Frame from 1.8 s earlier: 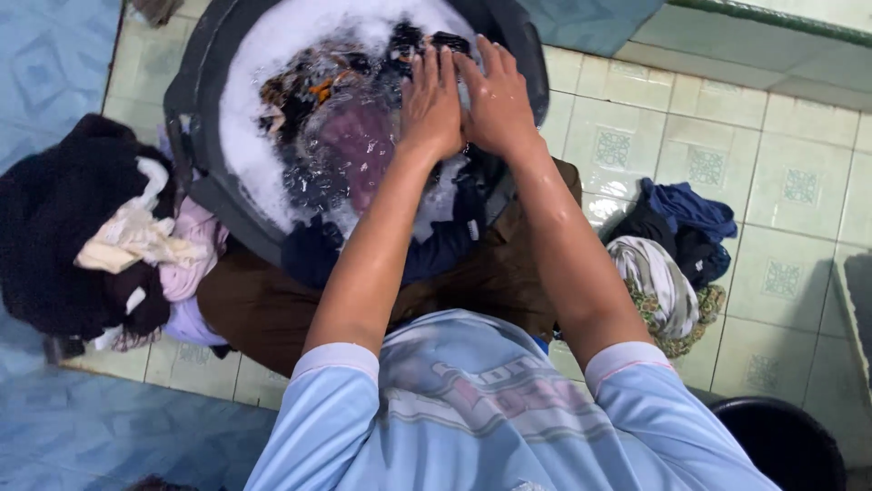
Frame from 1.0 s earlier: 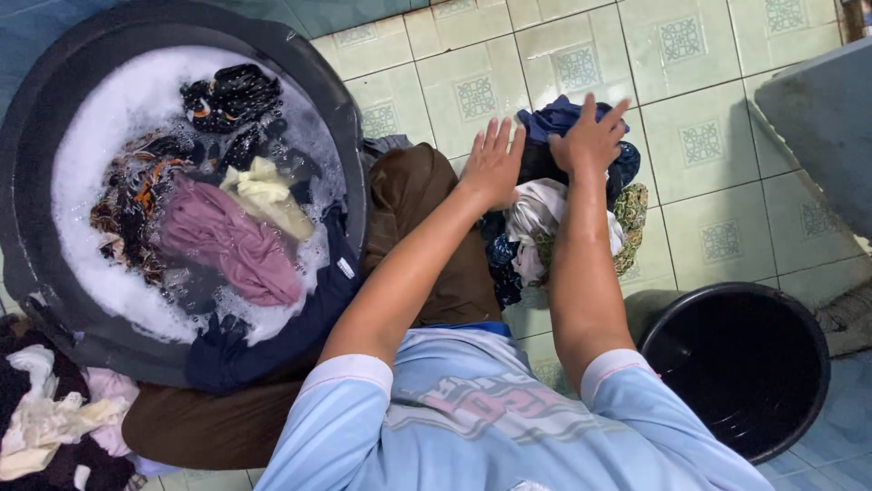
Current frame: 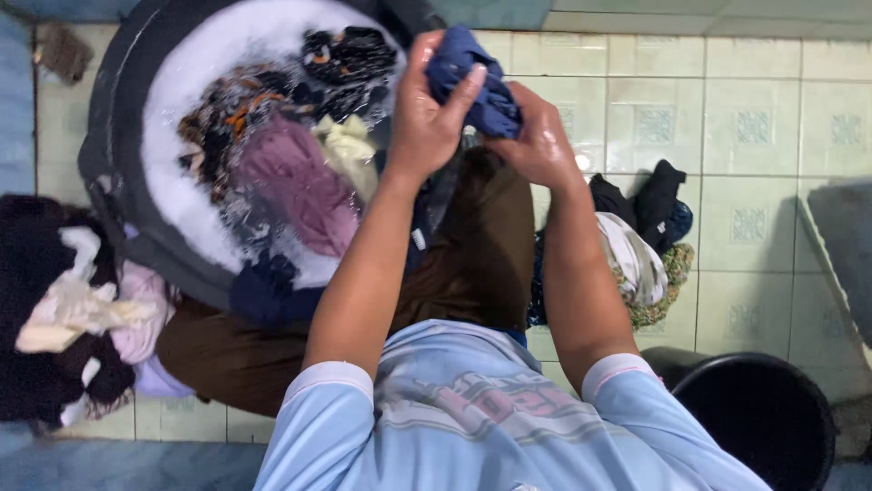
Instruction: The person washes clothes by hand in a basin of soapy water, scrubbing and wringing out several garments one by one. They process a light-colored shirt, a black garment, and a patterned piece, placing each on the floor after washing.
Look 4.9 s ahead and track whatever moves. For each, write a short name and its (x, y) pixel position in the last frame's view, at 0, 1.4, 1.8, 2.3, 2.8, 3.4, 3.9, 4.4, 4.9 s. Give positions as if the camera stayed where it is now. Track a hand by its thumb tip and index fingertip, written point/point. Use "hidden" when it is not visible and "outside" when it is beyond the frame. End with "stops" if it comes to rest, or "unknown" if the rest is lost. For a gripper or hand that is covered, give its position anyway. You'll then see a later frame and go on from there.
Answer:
plain blue garment: (473, 82) hidden (335, 145) stops
white and olive striped garment: (631, 262) (631, 262) (631, 262) (645, 238) (634, 188) (435, 99) (273, 129) stops
left hand: (480, 72)/(462, 46) (334, 161)/(333, 154) (447, 96)/(443, 40) (576, 229)/(574, 189) (610, 184)/(608, 154) (384, 114)/(356, 65) (302, 181)/(234, 113) (301, 186)/(265, 126) (309, 169)/(284, 136)
right hand: (481, 145)/(489, 87) (346, 138)/(349, 131) (455, 87)/(459, 47) (585, 218)/(592, 181) (629, 175)/(634, 144) (509, 125)/(509, 69) (345, 163)/(317, 105) (350, 172)/(303, 121) (350, 151)/(342, 137)

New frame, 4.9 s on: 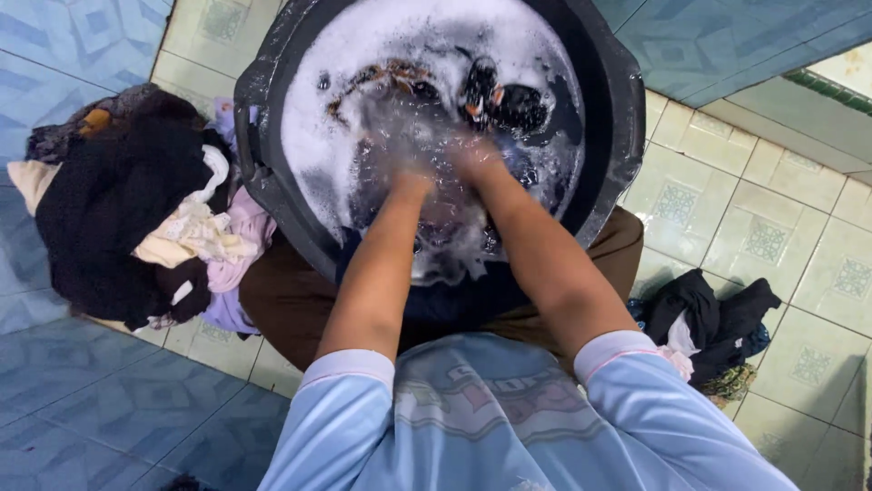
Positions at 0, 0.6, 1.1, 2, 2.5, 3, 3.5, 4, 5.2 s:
green patterned garment: (729, 383) (729, 383) (729, 383) (693, 369) (685, 371) (722, 378) (743, 369) (827, 398) (409, 120)
left hand: (426, 181)/(412, 137) (523, 151)/(524, 108) (670, 267)/(689, 239) (660, 302)/(656, 296) (650, 304)/(654, 290) (735, 324)/(699, 315) (763, 335)/(741, 319) (817, 359)/(842, 333) (390, 234)/(373, 125)
right hand: (464, 170)/(459, 152) (531, 134)/(536, 107) (689, 274)/(713, 247) (698, 335)/(734, 332) (709, 347)/(762, 374) (740, 347)/(782, 365) (712, 367)/(767, 352) (723, 408)/(774, 386) (435, 241)/(424, 135)

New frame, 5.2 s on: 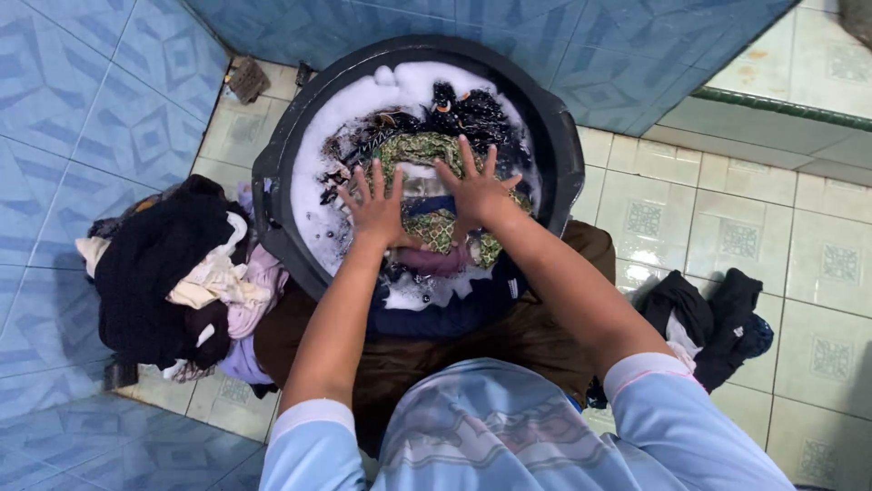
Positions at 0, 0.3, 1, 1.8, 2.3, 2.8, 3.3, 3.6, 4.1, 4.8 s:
green patterned garment: (422, 153) (411, 142) stops
pale pink garment: (684, 338) (684, 338) (684, 338) (654, 354) (635, 364) (686, 326) (622, 244) (498, 179) (480, 188) (480, 188)
left hand: (420, 248)/(395, 163) (392, 211)/(395, 161) (417, 202)/(414, 195) (635, 221)/(645, 190) (652, 335)/(670, 309) (687, 341)/(697, 323) (635, 238)/(633, 222) (499, 178)/(456, 143) (672, 268)/(671, 213) (672, 312)/(675, 263)
right hand: (457, 243)/(435, 162) (445, 223)/(429, 148) (459, 196)/(456, 178) (630, 240)/(664, 193) (669, 339)/(715, 320) (725, 323)/(753, 321) (662, 242)/(667, 230) (561, 205)/(607, 152) (656, 258)/(706, 235) (696, 295)/(723, 293)

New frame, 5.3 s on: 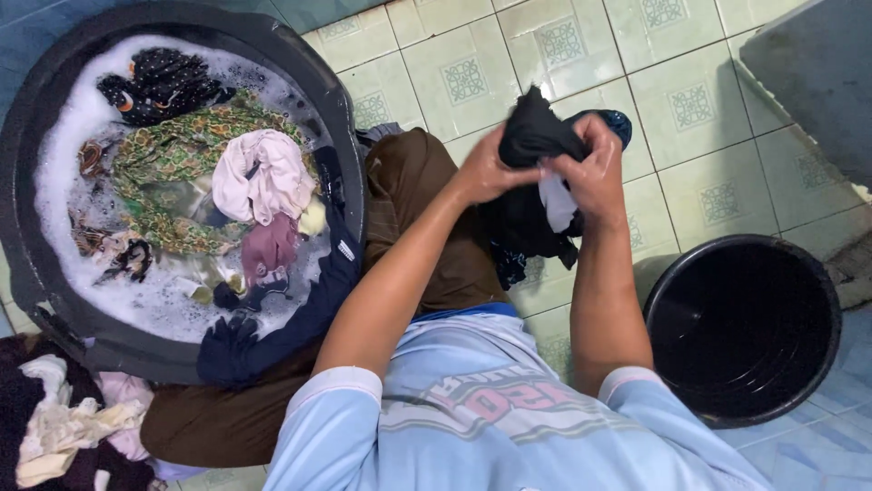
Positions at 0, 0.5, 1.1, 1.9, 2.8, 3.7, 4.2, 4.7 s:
black garment with white lining: (538, 170) (363, 145) (165, 205) (242, 194) (229, 208) (241, 219) (246, 225) (246, 225)
left hand: (544, 181)/(535, 120) (323, 132)/(299, 86) (169, 258)/(58, 243) (257, 228)/(210, 207) (233, 271)/(229, 261) (282, 249)/(279, 236) (270, 166)/(231, 127) (434, 137)/(425, 85)
right hand: (549, 164)/(574, 150) (423, 216)/(418, 101) (208, 170)/(179, 99) (265, 185)/(234, 156) (269, 215)/(261, 151) (308, 192)/(303, 183) (248, 148)/(224, 122) (439, 128)/(435, 80)

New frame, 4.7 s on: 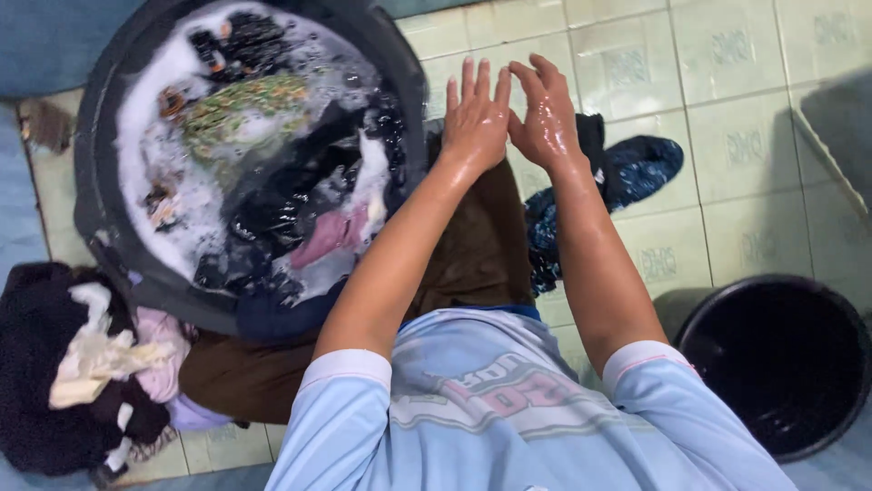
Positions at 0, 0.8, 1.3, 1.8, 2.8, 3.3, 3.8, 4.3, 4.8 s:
black garment with small logo: (590, 143) (579, 171) (606, 160) (627, 135) (278, 124) (226, 165) (242, 141) (245, 147) (230, 151)
left hand: (498, 121)/(500, 69) (582, 174)/(553, 140) (600, 140)/(590, 117) (632, 126)/(633, 117) (266, 148)/(206, 66) (237, 175)/(207, 161) (297, 192)/(246, 163) (271, 177)/(248, 169) (264, 179)/(230, 174)
right hand: (506, 112)/(515, 64) (567, 166)/(589, 158) (601, 158)/(614, 141) (643, 136)/(654, 100) (375, 104)/(355, 19) (295, 170)/(273, 120) (330, 158)/(279, 106) (303, 133)/(297, 111) (286, 88)/(296, 62)

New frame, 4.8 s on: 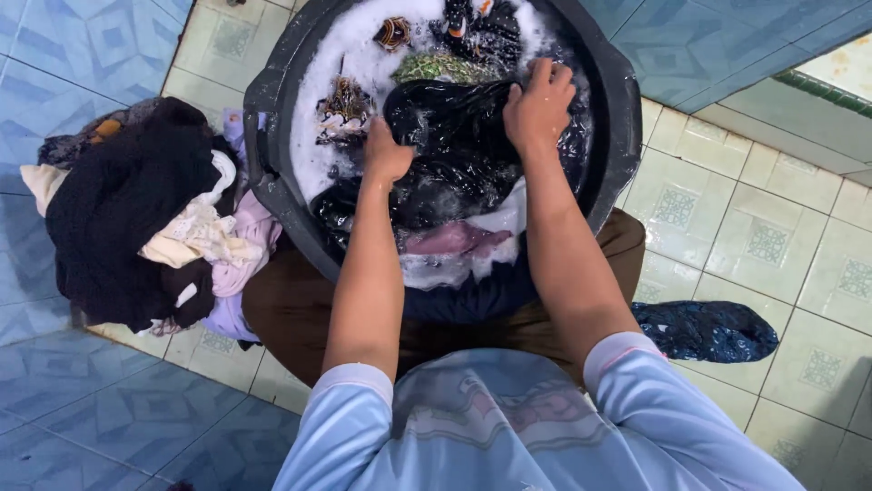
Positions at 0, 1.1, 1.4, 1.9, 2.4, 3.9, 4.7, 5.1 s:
black garment with small logo: (452, 125) (437, 164) (460, 118) (484, 129) (494, 83) (494, 83) hidden hidden
dark blue speckled garment: (703, 331) (703, 331) (703, 331) (703, 331) (703, 331) (703, 331) (703, 331) (742, 351)
left hand: (414, 144)/(385, 120) (414, 137)/(396, 148) (397, 98)/(383, 102) (456, 172)/(445, 98) (449, 170)/(425, 139) (446, 183)/(445, 158) (672, 231)/(698, 196) (670, 337)/(674, 321)
right hand: (502, 89)/(525, 73) (456, 170)/(455, 146) (486, 128)/(496, 46) (489, 154)/(506, 101) (489, 213)/(467, 124) (495, 162)/(492, 141) (707, 220)/(724, 207) (653, 328)/(691, 320)

